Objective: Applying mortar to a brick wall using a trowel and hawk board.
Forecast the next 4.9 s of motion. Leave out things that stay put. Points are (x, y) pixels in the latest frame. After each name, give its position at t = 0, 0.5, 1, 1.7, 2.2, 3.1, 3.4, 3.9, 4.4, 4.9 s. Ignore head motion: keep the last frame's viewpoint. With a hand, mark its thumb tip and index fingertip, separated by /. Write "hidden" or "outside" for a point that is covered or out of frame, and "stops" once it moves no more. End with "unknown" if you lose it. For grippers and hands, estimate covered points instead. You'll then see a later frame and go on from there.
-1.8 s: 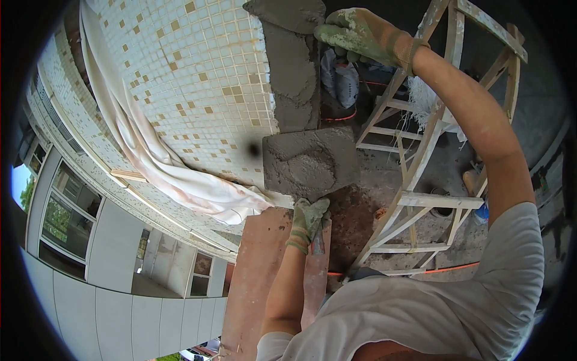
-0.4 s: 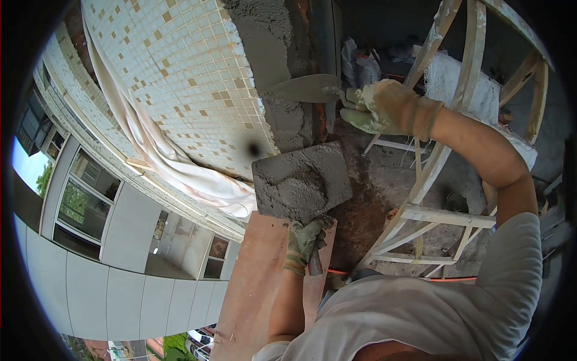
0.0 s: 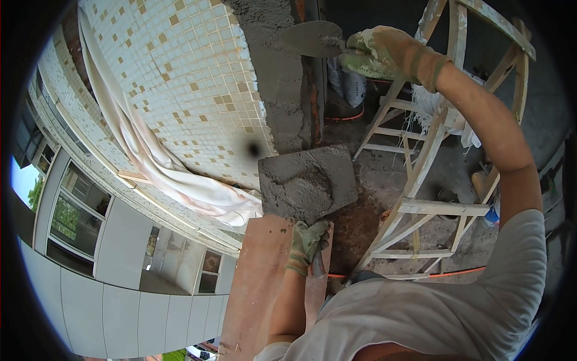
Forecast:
pointed steel trowel: (317, 40) (293, 31) (295, 89) (282, 13) (302, 103) (308, 115) (291, 49) (301, 52) (322, 195) (326, 194)
rectangular hawk board: (307, 184) (304, 188) (299, 183) (299, 180) (299, 180) (301, 181) (301, 182) (303, 192) (305, 202) (322, 218)
left hand: (326, 222)/(328, 225) (322, 223)/(324, 229) (317, 219)/(316, 224) (318, 216)/(316, 220) (317, 216)/(314, 215) (318, 215)/(314, 215) (317, 217)/(315, 218) (318, 227)/(318, 228) (320, 236)/(319, 238) (329, 251)/(331, 245)
right hand: (349, 61)/(359, 55) (329, 49)/(342, 41) (324, 107)/(332, 108) (312, 32)/(320, 38) (327, 121)/(339, 116) (330, 133)/(342, 127) (322, 88)/(340, 79) (341, 94)/(343, 92) (346, 212)/(343, 199) (352, 215)/(352, 201)

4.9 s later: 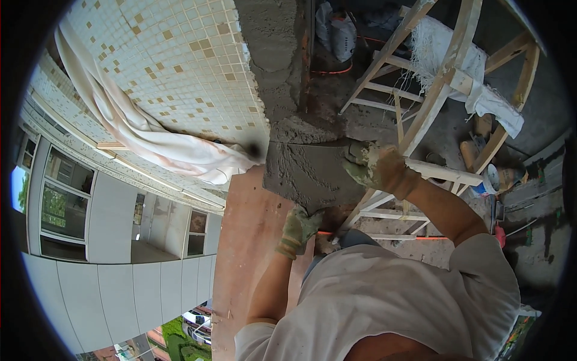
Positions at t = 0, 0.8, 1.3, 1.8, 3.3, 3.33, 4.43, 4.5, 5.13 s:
pointed steel trowel: (317, 143) (293, 98) (298, 57) (289, 78) (310, 55) (311, 50) (310, 26) (309, 10) (285, 91)
rectangular hawk board: (311, 170) (308, 158) (300, 139) (297, 139) (297, 144) (297, 142) (289, 157) (289, 157) (288, 165)
left hand: (319, 206)/(321, 199) (320, 195)/(318, 195) (317, 175)/(313, 180) (313, 174)/(311, 179) (316, 178)/(318, 177) (316, 178)/(318, 177) (307, 193)/(308, 194) (307, 194)/(307, 194) (307, 200)/(305, 200)
right hand: (346, 167)/(346, 152) (319, 126)/(317, 116) (318, 92)/(317, 91) (313, 94)/(322, 88) (351, 46)/(354, 35) (353, 35)/(354, 24) (342, 53)/(358, 52) (338, 48)/(355, 48) (317, 110)/(328, 101)

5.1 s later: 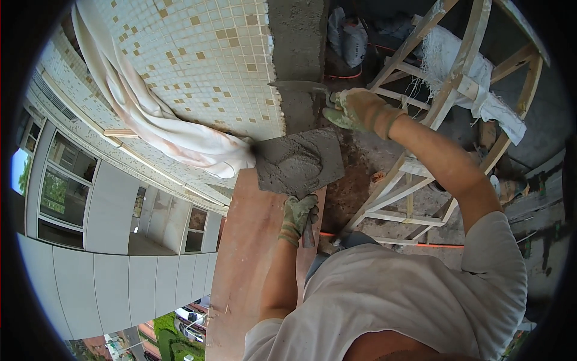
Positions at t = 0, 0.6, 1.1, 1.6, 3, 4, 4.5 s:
pointed steel trowel: (303, 89) (293, 18) (325, 147) (330, 163) (307, 90) (324, 106) (328, 64)
rectangular hawk board: (299, 162) (301, 149) (302, 160) (323, 171) (311, 149) (304, 162) (306, 171)
left hand: (316, 197)/(315, 198) (318, 184)/(318, 185) (316, 191)/(315, 192) (332, 204)/(332, 202) (323, 182)/(321, 183) (314, 195)/(313, 196) (324, 203)/(322, 205)
right hand: (332, 109)/(342, 102) (321, 47)/(333, 42) (345, 172)/(346, 162) (349, 187)/(352, 181) (329, 110)/(336, 108) (364, 105)/(362, 98) (359, 45)/(360, 36)

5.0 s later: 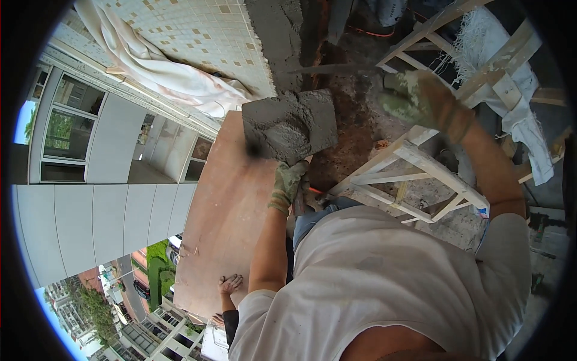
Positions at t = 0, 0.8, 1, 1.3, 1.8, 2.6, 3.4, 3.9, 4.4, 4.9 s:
pointed steel trowel: (335, 69) (319, 135) (311, 122) (331, 108) (334, 115) (316, 49) (318, 47) (324, 70) (326, 60) (331, 110)
rectangular hawk board: (290, 126) (306, 113) (308, 132) (310, 116) (309, 115) (303, 98) (304, 96) (301, 98) (298, 100) (301, 117)
left hand: (307, 165)/(304, 164) (304, 159)/(305, 159) (307, 173)/(309, 172) (295, 161)/(295, 162) (291, 153)/(294, 155) (302, 134)/(300, 134) (304, 131)/(303, 132) (301, 133)/(299, 134) (299, 136)/(298, 137) (306, 154)/(304, 154)
right hand: (365, 113)/(378, 104) (350, 151)/(352, 145) (328, 154)/(332, 148) (357, 142)/(361, 130) (354, 147)/(360, 137) (338, 70)/(339, 77) (341, 65)/(354, 70) (339, 90)/(355, 95) (364, 80)/(380, 77) (344, 133)/(352, 138)

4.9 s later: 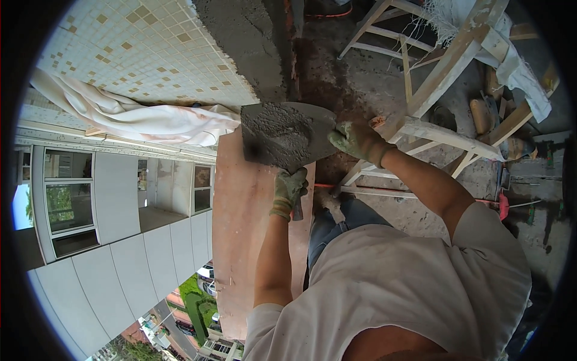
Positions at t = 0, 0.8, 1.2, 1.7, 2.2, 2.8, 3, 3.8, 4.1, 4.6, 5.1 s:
pointed steel trowel: (313, 118) (339, 110) (325, 103) (294, 58) (305, 44) (289, 89) (283, 73) (318, 152) (311, 139) (280, 97) (278, 100)
rectangular hawk board: (287, 136) (300, 124) (316, 148) (300, 114) (297, 118) (296, 122) (294, 124) (291, 145) (296, 162) (282, 129) (283, 127)
left hand: (305, 169)/(304, 170) (319, 163)/(320, 164) (316, 179)/(311, 179) (322, 147)/(320, 148) (319, 151)/(318, 152) (316, 152)/(314, 152) (312, 155)/(311, 156) (298, 184)/(301, 185) (284, 190)/(281, 192) (296, 156)/(292, 157) (298, 156)/(297, 157)
right hand: (334, 135)/(343, 136) (360, 119)/(362, 114) (355, 102)/(348, 90) (327, 32)/(323, 26) (355, 35)/(359, 30) (314, 101)/(324, 100) (320, 88)/(330, 88) (344, 164)/(346, 156) (336, 144)/(332, 132) (298, 106)/(309, 105) (294, 120)/(302, 117)

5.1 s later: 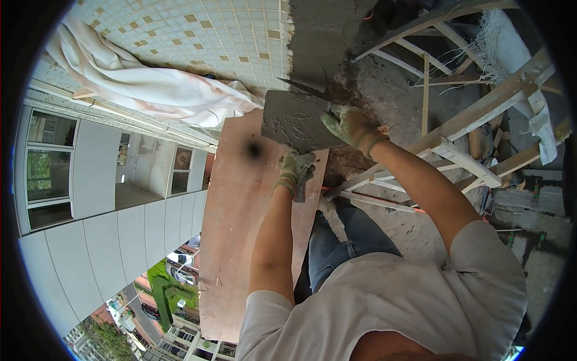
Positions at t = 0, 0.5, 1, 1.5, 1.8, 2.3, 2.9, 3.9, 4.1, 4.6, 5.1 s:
pointed steel trowel: (309, 90) (312, 61) (317, 92) (318, 69) (318, 102) (316, 97) (355, 137) (309, 85) (317, 63) (316, 65) (329, 25)
rectangular hawk board: (302, 121) (301, 122) (301, 128) (299, 127) (294, 128) (291, 129) (297, 133) (297, 134) (299, 132) (300, 134) (305, 127)
left hand: (315, 155)/(312, 156) (315, 156)/(313, 156) (311, 163)/(309, 163) (312, 161)/(309, 162) (311, 161)/(310, 160) (309, 162)/(307, 159) (306, 167)/(303, 166) (309, 169)/(306, 169) (311, 167)/(308, 165) (309, 168)/(307, 168) (315, 166)/(312, 166)
right hand: (325, 115)/(332, 114) (335, 90)/(339, 92) (333, 107)/(340, 113) (344, 105)/(340, 106) (330, 123)/(323, 128) (326, 123)/(315, 126) (377, 151)/(365, 161) (328, 99)/(342, 102) (332, 92)/(343, 90) (343, 95)/(352, 90) (352, 92)/(359, 77)

